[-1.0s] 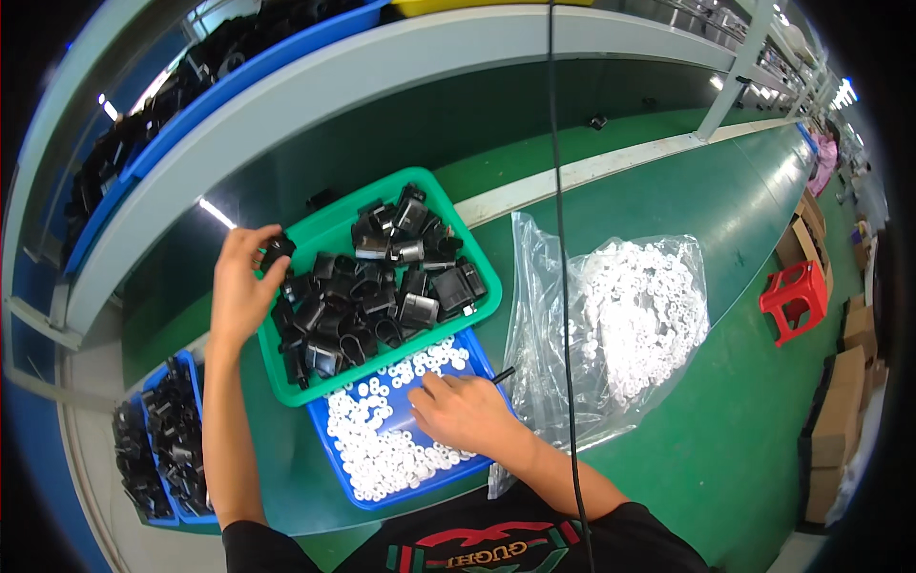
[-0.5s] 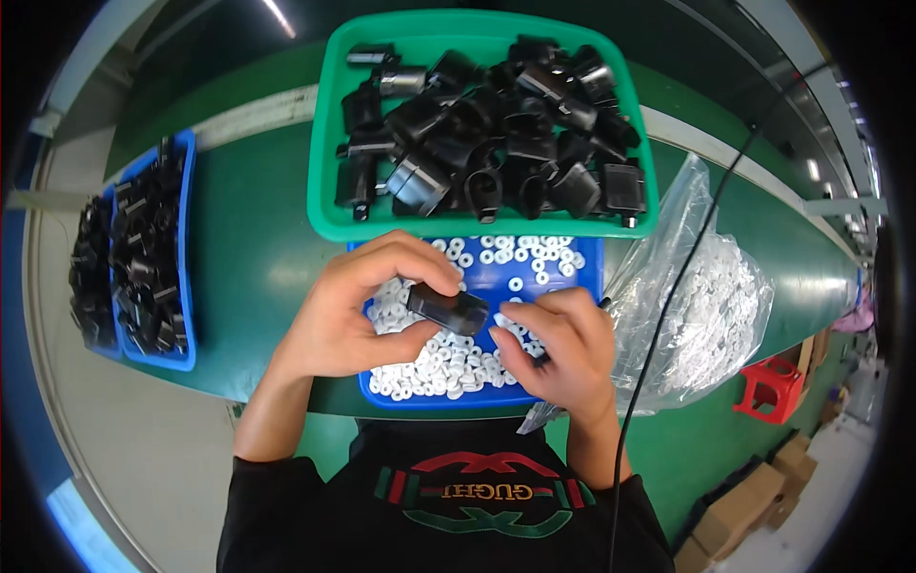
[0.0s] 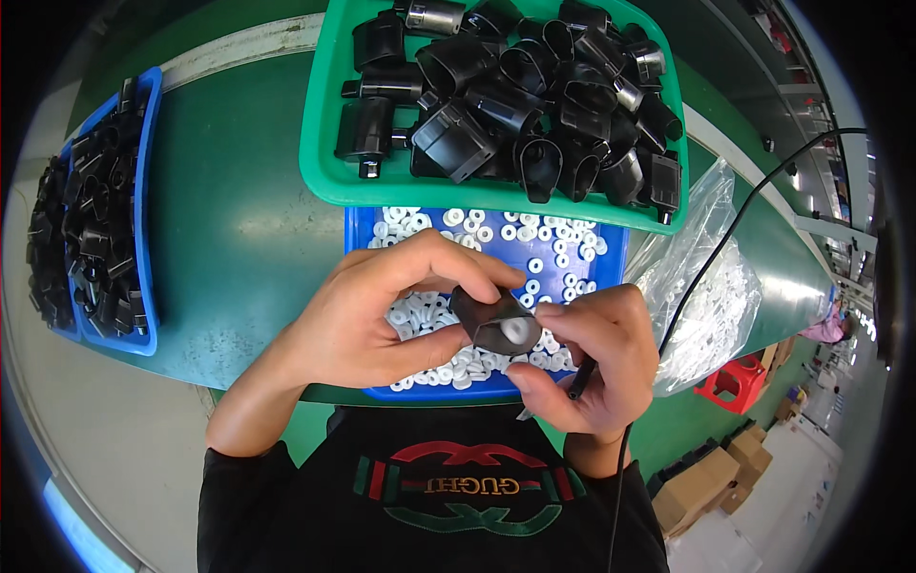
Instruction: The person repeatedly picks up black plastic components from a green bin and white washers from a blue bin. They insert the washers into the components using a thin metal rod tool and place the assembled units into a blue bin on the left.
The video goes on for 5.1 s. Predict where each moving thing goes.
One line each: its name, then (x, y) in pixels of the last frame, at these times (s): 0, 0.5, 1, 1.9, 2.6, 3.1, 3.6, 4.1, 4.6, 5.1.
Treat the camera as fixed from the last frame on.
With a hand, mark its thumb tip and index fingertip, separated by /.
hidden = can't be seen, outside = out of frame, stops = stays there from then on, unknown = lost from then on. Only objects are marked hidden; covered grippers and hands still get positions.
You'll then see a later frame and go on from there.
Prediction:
black plastic component: (495, 319) (488, 318) (573, 284) (572, 325) (466, 296) (467, 307) (480, 322) (451, 344) (457, 353) (466, 366)
thin dark rod tool: (582, 375) (561, 366) (639, 321) (628, 371) (599, 312) (565, 375) (556, 377) (583, 358) (515, 380) (507, 380)
white washer: (535, 265) (535, 265) (535, 265) (535, 265) (534, 264) (504, 320) hidden hidden hidden hidden
left hand: (443, 339)/(482, 296) (449, 339)/(487, 279) (437, 308)/(461, 296) (468, 336)/(492, 287) (449, 321)/(478, 270) (449, 330)/(481, 283) (463, 351)/(486, 297) (457, 355)/(467, 328) (479, 372)/(477, 334) (488, 390)/(480, 347)
right hand: (502, 361)/(533, 312) (486, 348)/(518, 301) (562, 304)/(560, 272) (564, 351)/(591, 302) (531, 272)/(552, 264) (499, 334)/(522, 306) (478, 349)/(517, 300) (628, 489)/(631, 464) (549, 516)/(595, 503) (538, 509)/(567, 493)

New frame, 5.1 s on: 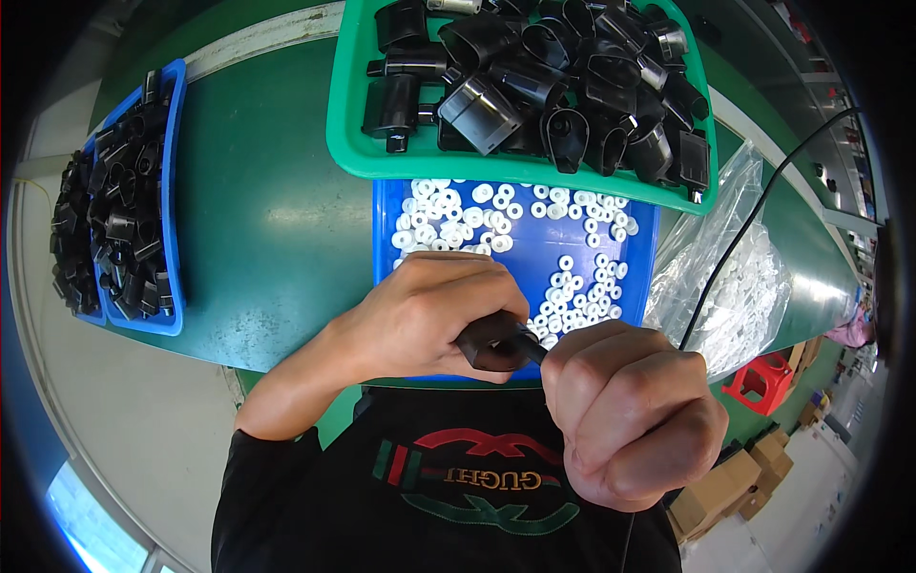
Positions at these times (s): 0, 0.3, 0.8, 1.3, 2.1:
black plastic component: (494, 342) (482, 336) (439, 368) (384, 284) outside
thin dark rod tool: (535, 350) (505, 340) hidden hidden (625, 275)
left hand: (516, 369)/(508, 323) (512, 364)/(493, 313) (463, 409)/(457, 377) (415, 313)/(408, 266) outside
right hand: (562, 490)/(593, 474) (528, 466)/(549, 443) (491, 440)/(536, 442) (607, 373)/(626, 381) (540, 263)/(543, 238)

